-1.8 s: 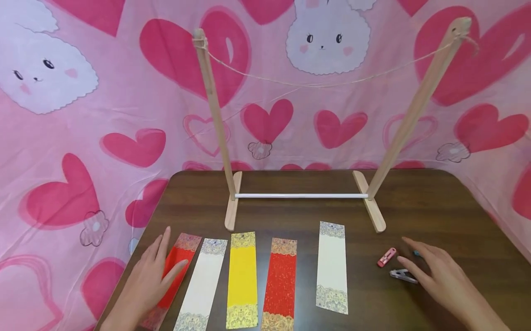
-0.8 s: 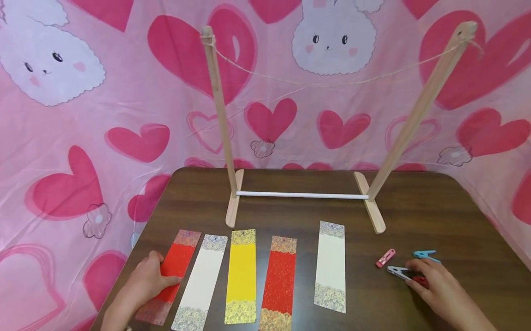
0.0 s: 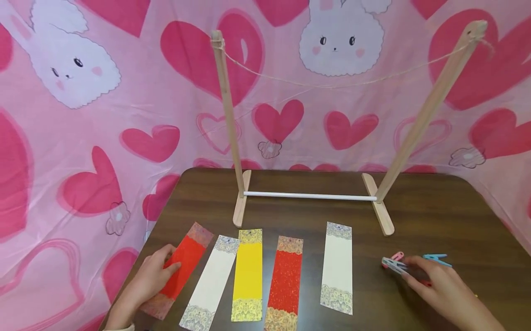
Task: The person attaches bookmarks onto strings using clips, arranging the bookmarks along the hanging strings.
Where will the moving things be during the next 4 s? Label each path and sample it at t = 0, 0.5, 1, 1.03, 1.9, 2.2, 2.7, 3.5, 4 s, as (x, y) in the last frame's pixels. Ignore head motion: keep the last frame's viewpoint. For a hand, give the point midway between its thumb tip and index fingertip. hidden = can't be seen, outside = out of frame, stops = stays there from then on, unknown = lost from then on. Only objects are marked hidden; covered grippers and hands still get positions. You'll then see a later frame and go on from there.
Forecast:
plain red bookmark: (180, 268) (187, 249) (197, 234) (197, 234) (212, 208) (216, 198) (220, 170) (236, 135) (237, 119)
grey clip: (395, 266) (391, 235) (387, 221) (387, 220) (376, 185) (360, 176) (353, 150) (305, 81) (268, 53)
left hand: (178, 265) (183, 248) (193, 235) (193, 235) (208, 207) (210, 197) (215, 172) (232, 132) (232, 117)
right hand: (406, 273) (401, 242) (398, 228) (398, 227) (386, 186) (372, 177) (358, 148) (312, 72) (275, 36)

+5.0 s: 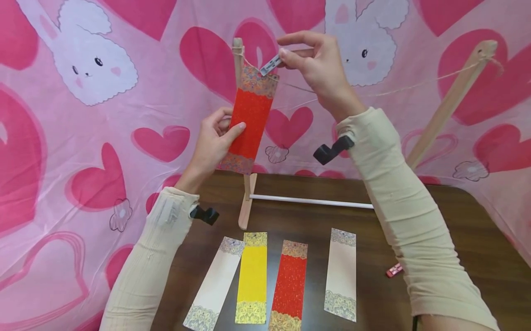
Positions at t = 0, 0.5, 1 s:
grey clip: (272, 63) (268, 72) (263, 75)
left hand: (243, 119) (243, 126) (231, 148)
right hand: (278, 44) (278, 54) (306, 81)

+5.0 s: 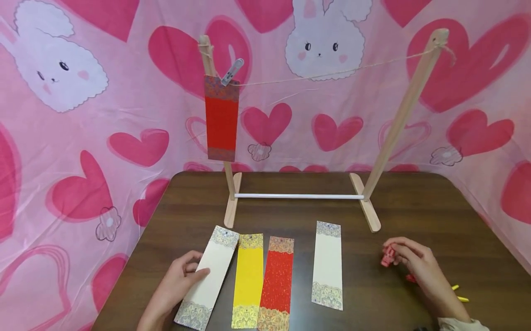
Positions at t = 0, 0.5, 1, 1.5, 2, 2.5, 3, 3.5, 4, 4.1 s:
white bookmark: (209, 278) (209, 261) (216, 257) (223, 244) (227, 224) (238, 204) (249, 184) (252, 163) (263, 141) (264, 139)
red patterned clip: (388, 257) (380, 253) (378, 242) (362, 227) (355, 208) (354, 181) (347, 155) (325, 127) (300, 88) (295, 83)
left hand: (207, 269) (203, 256) (209, 252) (217, 239) (219, 221) (230, 203) (241, 182) (245, 163) (256, 140) (256, 137)
right hand: (392, 246) (386, 247) (384, 240) (369, 227) (364, 211) (363, 181) (356, 157) (336, 128) (309, 85) (304, 77)

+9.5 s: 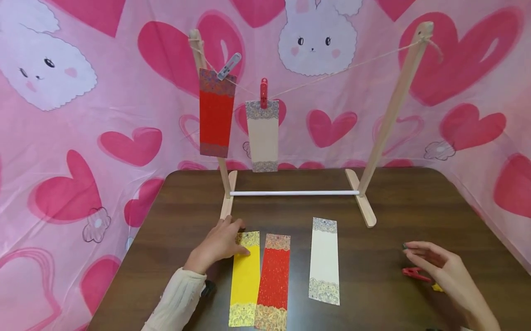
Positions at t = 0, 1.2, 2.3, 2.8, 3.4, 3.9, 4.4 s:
yellow bookmark: (246, 277) (248, 267) (253, 240) (249, 230) (263, 229) (266, 226) (266, 215)
yellow clip: (437, 288) (439, 285) (427, 259) (430, 259) (427, 249) (405, 249) (405, 233)
left hand: (247, 244) (241, 229) (249, 215) (246, 210) (260, 230) (261, 225) (262, 213)
right hand: (412, 253) (427, 275) (429, 259) (432, 255) (435, 252) (411, 250) (411, 233)

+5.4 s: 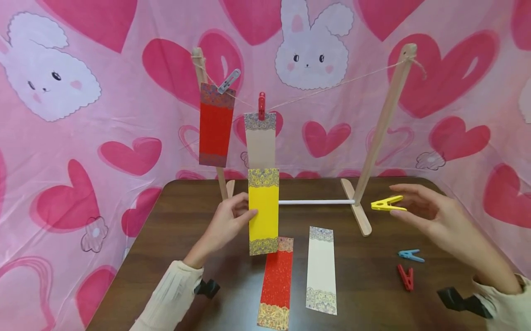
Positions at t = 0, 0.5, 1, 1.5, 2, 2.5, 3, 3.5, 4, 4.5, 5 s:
yellow bookmark: (264, 211) (272, 201) (278, 195) (282, 185) (291, 174) (297, 163) (299, 158) (297, 160) (297, 163) (298, 164) (298, 150)
yellow clip: (387, 204) (384, 187) (374, 171) (368, 154) (355, 134) (331, 113) (311, 89) (308, 107) (306, 114) (304, 116) (301, 105)
left hand: (259, 210) (267, 199) (273, 191) (277, 182) (287, 169) (292, 157) (294, 152) (292, 155) (293, 158) (294, 160) (289, 172)
right hand: (395, 205) (393, 190) (383, 173) (375, 154) (363, 137) (338, 113) (314, 85) (311, 102) (306, 109) (302, 111) (305, 101)

